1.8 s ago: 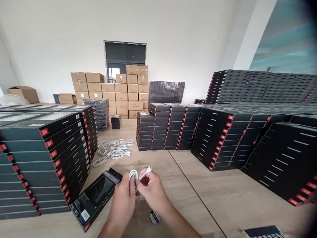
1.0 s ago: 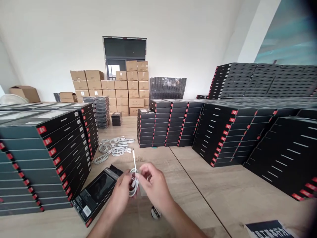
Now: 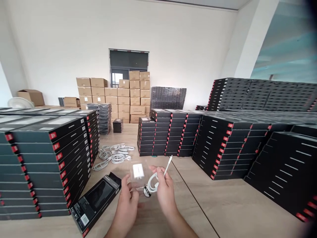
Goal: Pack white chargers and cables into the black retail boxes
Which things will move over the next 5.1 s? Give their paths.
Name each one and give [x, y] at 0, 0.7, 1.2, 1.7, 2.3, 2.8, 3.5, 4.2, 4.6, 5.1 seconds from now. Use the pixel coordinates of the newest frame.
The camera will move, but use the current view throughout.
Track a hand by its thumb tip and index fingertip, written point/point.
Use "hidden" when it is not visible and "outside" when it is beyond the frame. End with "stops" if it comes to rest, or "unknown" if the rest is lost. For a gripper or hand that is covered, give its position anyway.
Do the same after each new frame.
clear plastic tray with white charger: [141, 181] [134, 173] [137, 178] [134, 176] [127, 173] [129, 174] [128, 185] [133, 191] [130, 192] [129, 190]
coiled white cable: [154, 182] [142, 184] [159, 187] [145, 183] [135, 181] [136, 183] [135, 193] [137, 203] [136, 207] [134, 201]
left hand: [141, 188]/[133, 177] [137, 182]/[136, 175] [143, 187]/[139, 183] [139, 184]/[136, 180] [133, 178]/[132, 174] [138, 188]/[135, 176] [130, 181]/[128, 167] [137, 187]/[136, 173] [135, 189]/[134, 177] [130, 188]/[129, 172]
right hand: [158, 166]/[153, 171] [145, 176]/[140, 173] [167, 161]/[163, 178] [149, 169]/[144, 167] [141, 178]/[140, 166] [141, 181]/[139, 170] [145, 171]/[145, 169] [142, 178]/[137, 172] [140, 182]/[133, 176] [139, 182]/[132, 173]

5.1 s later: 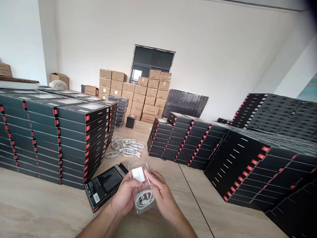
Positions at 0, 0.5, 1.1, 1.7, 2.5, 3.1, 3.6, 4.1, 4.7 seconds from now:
black retail box with window: [106, 185] [106, 185] [106, 185] [106, 185] [111, 182] [125, 181] [141, 185] [156, 187] [154, 191]
clear plastic tray with white charger: [142, 186] [139, 186] [140, 183] [139, 181] [153, 178] [153, 169] [157, 179] [152, 189] [151, 190]
coiled white cable: [144, 198] [141, 198] [142, 195] [141, 193] [147, 182] [144, 172] hidden hidden hidden
left hand: [142, 184]/[142, 169] [141, 184]/[141, 169] [143, 187]/[145, 169] [140, 186]/[142, 171] [123, 186]/[120, 169] [134, 185]/[139, 159] [141, 199]/[150, 165] [152, 193]/[143, 161] [143, 176]/[145, 171]
right hand: [150, 181]/[144, 171] [149, 185]/[144, 170] [151, 183]/[146, 169] [156, 178]/[155, 165] [168, 173]/[167, 172] [167, 172]/[170, 168] [159, 184]/[156, 177] [174, 170]/[165, 165] [165, 178]/[167, 176]

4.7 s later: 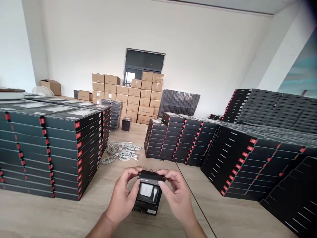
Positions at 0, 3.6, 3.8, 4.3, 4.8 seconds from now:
black retail box with window: hidden [157, 121] [157, 121] [154, 118] [129, 175]
left hand: [138, 179]/[140, 174] [133, 197]/[136, 193] [142, 179]/[144, 179] [137, 175]/[136, 178] [126, 166]/[128, 164]
right hand: [161, 178]/[163, 177] [137, 192]/[135, 199] [142, 198]/[139, 197] [158, 129]/[153, 120] [129, 200]/[130, 181]

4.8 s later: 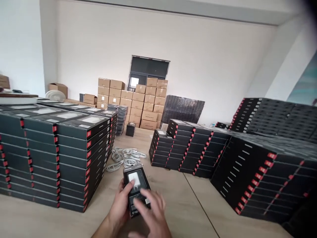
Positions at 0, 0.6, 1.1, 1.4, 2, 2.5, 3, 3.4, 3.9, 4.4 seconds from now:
black retail box with window: [137, 190] [138, 184] [140, 206] [138, 206] [132, 203] [105, 206] [108, 205] stops
clear plastic tray with white charger: [136, 184] hidden hidden hidden [152, 197] [156, 221] [151, 234] stops
coiled white cable: hidden hidden hidden hidden hidden hidden hidden [134, 172] [142, 188] [155, 198]
left hand: [133, 178]/[134, 175] [144, 191]/[131, 164] [136, 219]/[155, 191] [138, 218]/[155, 189] [139, 207]/[151, 181] [138, 201]/[138, 182] [154, 236]/[159, 213] [144, 192]/[144, 190] [147, 189]/[142, 190] [159, 205]/[155, 200]
right hand: [136, 218]/[138, 196] [148, 207]/[145, 187] [156, 211]/[149, 198] [158, 203]/[153, 193] [155, 197]/[156, 200] [162, 194]/[161, 200] [133, 165]/[130, 164] [140, 164]/[137, 164] [162, 192]/[158, 194] [167, 190]/[163, 192]

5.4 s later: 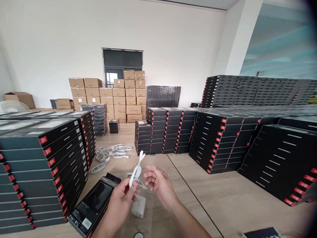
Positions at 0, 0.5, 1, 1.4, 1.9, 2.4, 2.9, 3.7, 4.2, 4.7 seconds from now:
coiled white cable: [135, 175] [143, 178] [138, 183] [137, 183] [135, 184] [133, 187] [135, 186] [135, 186] [139, 190] [160, 185]
left hand: [138, 184]/[138, 186] [138, 186]/[137, 182] [134, 181]/[138, 190] [134, 180]/[135, 191] [133, 178]/[136, 187] [132, 179]/[136, 187] [132, 179]/[136, 189] [144, 188]/[142, 193] [144, 186]/[145, 189] [127, 198]/[125, 200]
right hand: [153, 163]/[146, 167] [146, 171]/[143, 167] [145, 172]/[145, 169] [151, 171]/[143, 169] [141, 176]/[142, 181] [136, 181]/[135, 186] [140, 174]/[139, 172] [139, 175]/[136, 176] [151, 166]/[141, 169] [163, 157]/[159, 167]

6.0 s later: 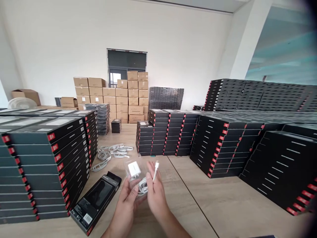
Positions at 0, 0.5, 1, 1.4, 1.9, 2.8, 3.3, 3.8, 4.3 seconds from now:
clear plastic tray with white charger: [137, 177] [133, 175] [130, 176] [130, 177] [126, 183] [130, 185] [128, 189] [128, 190] [125, 191]
coiled white cable: [144, 186] [140, 186] [135, 187] [134, 188] [130, 193] [134, 194] [134, 198] [135, 200] [133, 203]
left hand: [137, 183]/[134, 174] [134, 180]/[133, 175] [134, 181]/[131, 177] [135, 181]/[132, 177] [127, 184]/[126, 168] [132, 182]/[129, 167] [135, 185]/[134, 171] [134, 187]/[135, 174] [134, 187]/[134, 174]
right hand: [147, 172]/[145, 163] [146, 175]/[143, 168] [140, 179]/[138, 171] [139, 182]/[134, 173] [137, 183]/[135, 173] [142, 174]/[142, 176] [138, 176]/[137, 168] [140, 177]/[137, 171] [140, 180]/[134, 175]

